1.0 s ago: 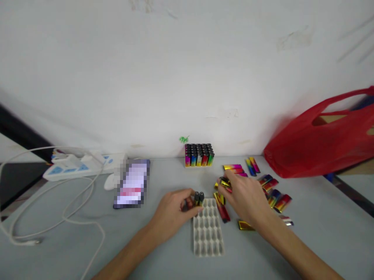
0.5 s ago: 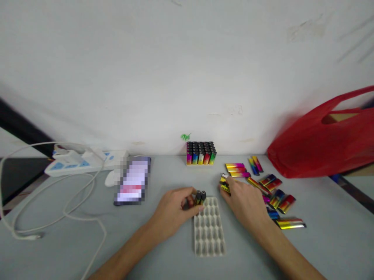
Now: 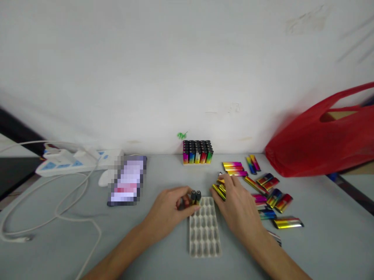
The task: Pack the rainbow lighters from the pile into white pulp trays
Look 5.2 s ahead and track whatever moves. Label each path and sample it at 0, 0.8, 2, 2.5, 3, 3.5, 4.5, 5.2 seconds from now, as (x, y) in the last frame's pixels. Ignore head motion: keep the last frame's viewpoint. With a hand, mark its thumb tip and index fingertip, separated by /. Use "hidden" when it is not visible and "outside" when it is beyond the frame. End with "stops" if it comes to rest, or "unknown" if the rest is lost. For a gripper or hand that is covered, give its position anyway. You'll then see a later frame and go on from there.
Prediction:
green and gold lighter: hidden (228, 200) (216, 179) (223, 183) (222, 187) (224, 186) (221, 186) (210, 190)
green and gold lighter: (219, 192) (218, 200) stops
right hand: (215, 188)/(218, 183) (219, 183)/(219, 184) (215, 170)/(214, 185) (221, 171)/(227, 194) (219, 174)/(226, 198) (222, 171)/(230, 197) (219, 173)/(223, 197) (206, 184)/(204, 183)

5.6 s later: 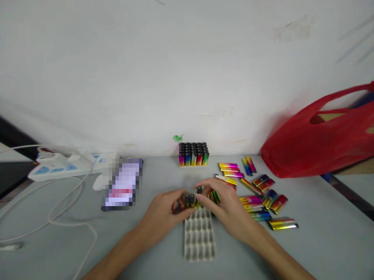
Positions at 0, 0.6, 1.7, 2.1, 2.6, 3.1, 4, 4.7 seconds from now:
green and gold lighter: hidden (220, 202) (221, 190) (217, 183) (223, 187) stops
right hand: (196, 196)/(194, 192) (214, 188)/(219, 188) (212, 184)/(212, 185) (216, 171)/(207, 179) (218, 176)/(228, 196) (216, 175)/(225, 197) (214, 175)/(222, 197) (217, 173)/(222, 195)

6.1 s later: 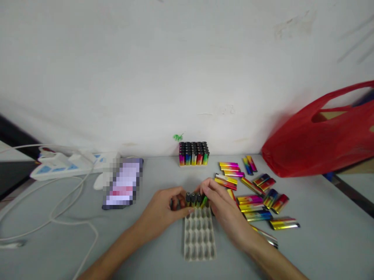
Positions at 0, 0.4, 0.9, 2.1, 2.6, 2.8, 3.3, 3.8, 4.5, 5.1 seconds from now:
green and gold lighter: (211, 202) (211, 202) (211, 202) (211, 202) (211, 202) (211, 202) (213, 199) (215, 183) (217, 177) (221, 181)

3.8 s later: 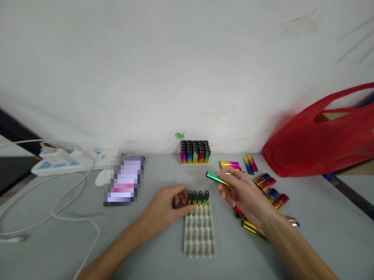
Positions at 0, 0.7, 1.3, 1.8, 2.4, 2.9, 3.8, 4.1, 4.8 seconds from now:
green and gold lighter: (220, 180) (222, 174) (226, 179) (226, 181) (225, 182) (223, 183) (218, 181) (213, 184) (209, 194)
right hand: (217, 172)/(220, 175) (216, 177)/(213, 173) (228, 162)/(226, 187) (225, 166)/(231, 190) (222, 169)/(229, 192) (221, 171)/(227, 194) (224, 168)/(213, 173) (216, 172)/(208, 176) (210, 180)/(210, 196)

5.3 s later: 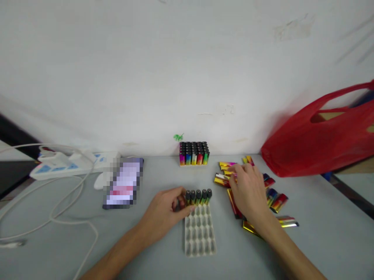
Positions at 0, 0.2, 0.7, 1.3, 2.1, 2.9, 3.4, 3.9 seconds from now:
white pulp tray: (200, 226) (200, 226) (200, 226) (200, 226) (206, 222) (205, 224) (206, 218) (207, 215)
green and gold lighter: (199, 197) (199, 197) (199, 197) (199, 197) (192, 200) (191, 203) (189, 206) (190, 207)
green and gold lighter: (204, 197) (204, 197) (204, 197) (204, 197) (196, 196) (195, 199) (191, 201) (191, 200)
green and gold lighter: (209, 196) (209, 196) (209, 196) (209, 196) (199, 192) (199, 194) (193, 194) (193, 194)
magenta and gold lighter: (233, 173) (234, 173) (234, 175) (233, 166) (227, 176) (224, 183) stops
left hand: (195, 206)/(183, 209) (195, 206)/(182, 209) (196, 206)/(183, 209) (194, 206)/(180, 210) (197, 217)/(186, 198) (194, 234)/(197, 185) (192, 233)/(199, 191) (193, 237)/(199, 194)
right hand: (233, 174)/(229, 172) (239, 175)/(236, 171) (236, 177)/(237, 175) (231, 163)/(235, 169) (226, 162)/(224, 182) (219, 176)/(229, 191) (219, 170)/(223, 193) (221, 167)/(225, 192)

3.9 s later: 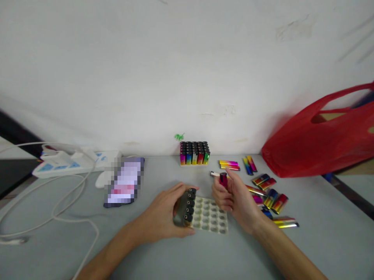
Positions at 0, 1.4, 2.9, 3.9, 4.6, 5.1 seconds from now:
magenta and gold lighter: (223, 183) (205, 190) (200, 197) stops
magenta and gold lighter: (228, 163) (228, 163) (228, 163) (234, 164) (232, 172) (226, 177)
left hand: (193, 236)/(200, 194) (194, 235)/(195, 202) stops
right hand: (222, 167)/(225, 192) (205, 181)/(202, 192) (229, 170)/(227, 163) (233, 163)/(233, 165) (227, 163)/(221, 169) (222, 166)/(221, 185)

